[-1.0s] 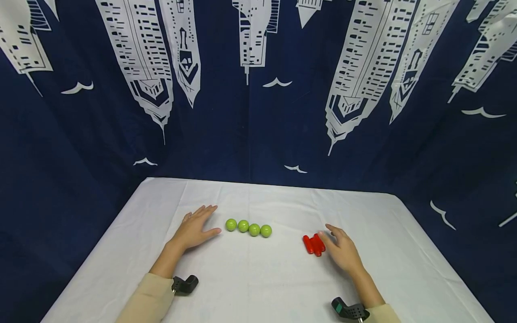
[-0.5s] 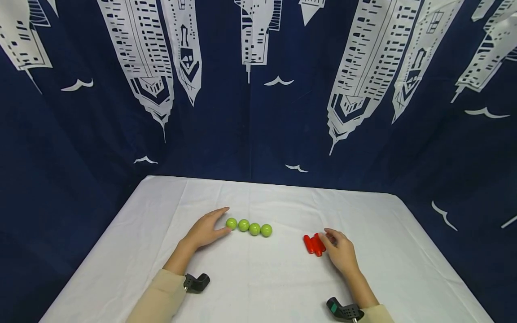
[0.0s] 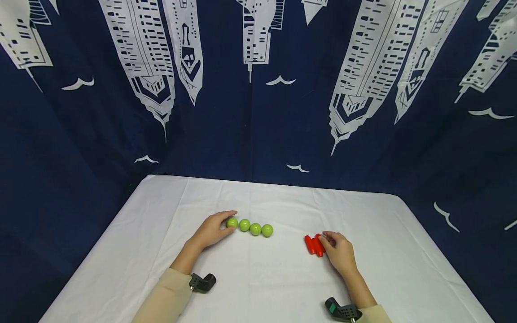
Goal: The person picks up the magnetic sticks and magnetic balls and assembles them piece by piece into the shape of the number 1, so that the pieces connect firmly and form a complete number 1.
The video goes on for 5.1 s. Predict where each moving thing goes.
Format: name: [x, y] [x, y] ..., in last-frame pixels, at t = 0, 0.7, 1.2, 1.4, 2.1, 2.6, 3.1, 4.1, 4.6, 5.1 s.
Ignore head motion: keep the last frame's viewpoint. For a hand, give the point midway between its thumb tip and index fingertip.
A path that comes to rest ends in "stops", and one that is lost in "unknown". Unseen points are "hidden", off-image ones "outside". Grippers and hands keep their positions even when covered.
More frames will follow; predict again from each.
green magnetic ball: [233, 223] [231, 223] [230, 223] [229, 223] [230, 221] [232, 217] [239, 216] [251, 218] [256, 220] [258, 220]
red magnetic stick: [320, 240] [320, 239] [321, 238] [322, 238] [324, 237] [319, 236] [307, 237] [283, 238] [272, 239] [265, 239]
left hand: [242, 220] [240, 222] [239, 222] [239, 223] [239, 220] [241, 217] [248, 215] [260, 218] [265, 220] [265, 220]
right hand: [327, 236] [327, 238] [328, 238] [328, 239] [330, 237] [324, 232] [313, 232] [288, 233] [278, 233] [271, 233]

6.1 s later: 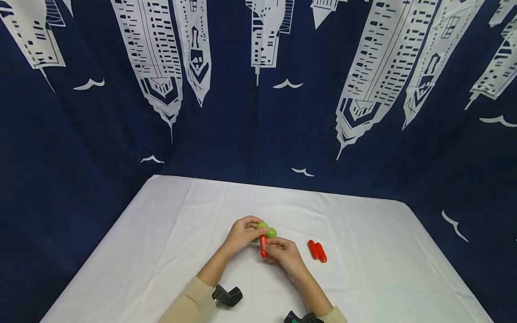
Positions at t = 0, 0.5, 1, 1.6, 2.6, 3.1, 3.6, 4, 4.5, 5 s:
green magnetic ball: [263, 226] [263, 226] [268, 224] [266, 225] [253, 218] [240, 213] [235, 213] stops
red magnetic stick: [263, 247] [263, 246] [267, 241] [266, 243] [254, 235] [240, 227] [235, 227] stops
left hand: [271, 227] [270, 225] [270, 238] [272, 238] [260, 231] [246, 224] [241, 224] stops
right hand: [269, 245] [269, 244] [272, 241] [271, 241] [269, 243] [268, 244] [268, 244] [269, 239] [265, 220] [257, 211]

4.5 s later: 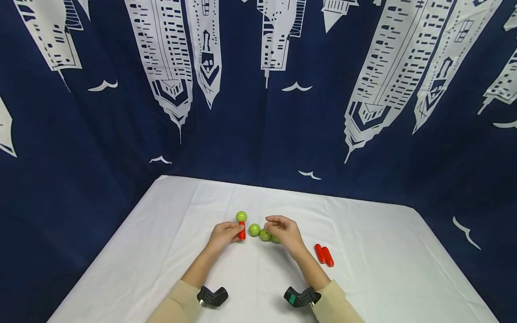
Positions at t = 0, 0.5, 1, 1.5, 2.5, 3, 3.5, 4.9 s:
green magnetic ball: [254, 230] [254, 230] [254, 230] [255, 229] [255, 224] [256, 228] [256, 235] [246, 247]
right hand: [272, 223] [264, 213] [260, 221] [258, 228] [258, 224] [259, 228] [259, 235] [250, 246]

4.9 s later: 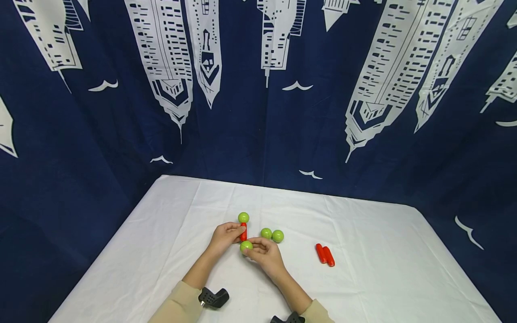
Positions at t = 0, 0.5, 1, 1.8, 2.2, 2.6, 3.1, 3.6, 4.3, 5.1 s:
left hand: [249, 229] [250, 230] [251, 231] [256, 239] [258, 245] [257, 242] stops
right hand: [251, 246] [251, 248] [252, 248] [257, 245] [256, 243] [257, 242] [261, 246] [276, 250] [300, 246] [332, 234]

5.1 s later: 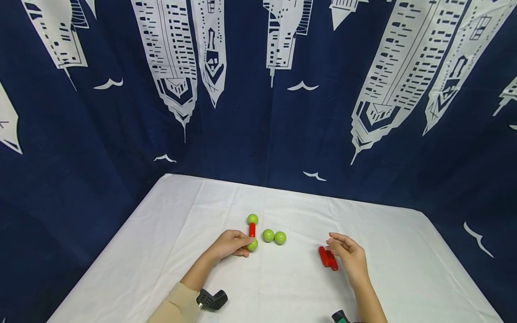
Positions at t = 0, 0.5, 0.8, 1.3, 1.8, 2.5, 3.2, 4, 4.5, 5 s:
red magnetic stick: [332, 261] [332, 261] [332, 260] [331, 260] [332, 258] [333, 258] [325, 253] [301, 254] [290, 259] [277, 261]
right hand: [336, 237] [339, 247] [336, 252] [336, 253] [337, 256] [338, 253] [330, 247] [305, 247] [294, 252] [283, 256]

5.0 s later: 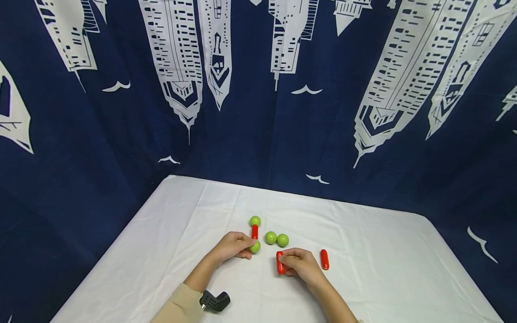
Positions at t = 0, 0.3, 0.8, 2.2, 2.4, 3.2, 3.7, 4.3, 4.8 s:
red magnetic stick: [280, 263] [274, 265] [266, 265] [255, 261] stops
right hand: [285, 257] [279, 259] [271, 259] [260, 255] [259, 254] [259, 257] stops

